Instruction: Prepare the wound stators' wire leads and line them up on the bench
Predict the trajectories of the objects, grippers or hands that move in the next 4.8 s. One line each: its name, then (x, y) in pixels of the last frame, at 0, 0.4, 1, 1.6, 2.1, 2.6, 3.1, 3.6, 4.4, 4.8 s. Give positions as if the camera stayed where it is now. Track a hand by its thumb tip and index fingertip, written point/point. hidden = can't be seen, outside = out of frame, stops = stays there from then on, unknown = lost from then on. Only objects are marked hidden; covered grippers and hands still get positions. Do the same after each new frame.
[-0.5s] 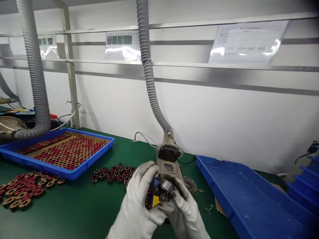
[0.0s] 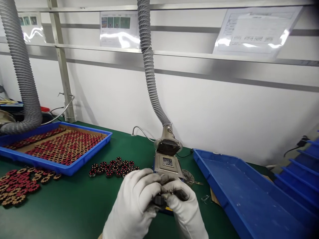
wound stator with wire leads: (160, 199) (161, 197) (153, 188) (147, 190) (146, 191) (145, 186) (152, 184) (152, 186) (149, 192) (154, 195)
left hand: (164, 211)/(163, 187) (162, 212)/(160, 190) (146, 192)/(155, 179) (138, 185)/(147, 184) (139, 189)/(145, 186) (134, 182)/(138, 176) (136, 184)/(140, 173) (152, 204)/(153, 179) (136, 194)/(144, 188) (137, 194)/(145, 185)
right hand: (163, 196)/(165, 193) (162, 198)/(164, 190) (155, 188)/(154, 173) (152, 190)/(149, 175) (154, 189)/(148, 177) (150, 187)/(148, 174) (160, 184)/(152, 177) (164, 182)/(154, 180) (158, 194)/(153, 179) (162, 195)/(157, 183)

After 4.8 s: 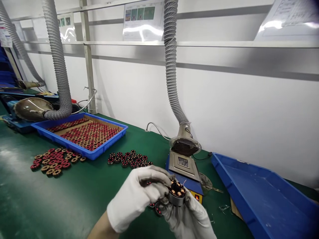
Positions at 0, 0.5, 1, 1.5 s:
wound stator with wire leads: (177, 193) (175, 196) (174, 190) (169, 191)
left hand: (158, 189)/(167, 182) (177, 187)/(178, 173) (165, 180)/(165, 170) (160, 174)/(160, 164)
right hand: (187, 196)/(180, 182) (165, 199)/(176, 193) (167, 194)/(179, 194) (166, 193)/(178, 195)

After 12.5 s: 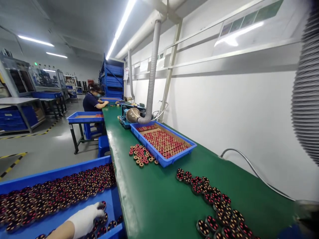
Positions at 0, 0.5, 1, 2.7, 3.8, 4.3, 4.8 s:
handful of red and black wound stators: hidden hidden (203, 236) (191, 234) stops
handful of red and black wound stators: hidden hidden hidden hidden outside outside (83, 212)

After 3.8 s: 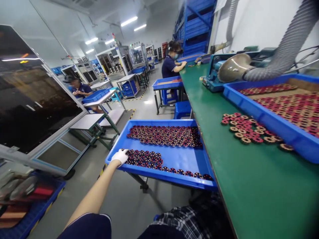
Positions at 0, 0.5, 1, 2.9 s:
handful of red and black wound stators: (126, 157) (125, 154) (181, 154) hidden
left hand: (129, 155)/(127, 150) (131, 150)/(129, 149) (183, 161)/(183, 153) (196, 151)/(192, 142)

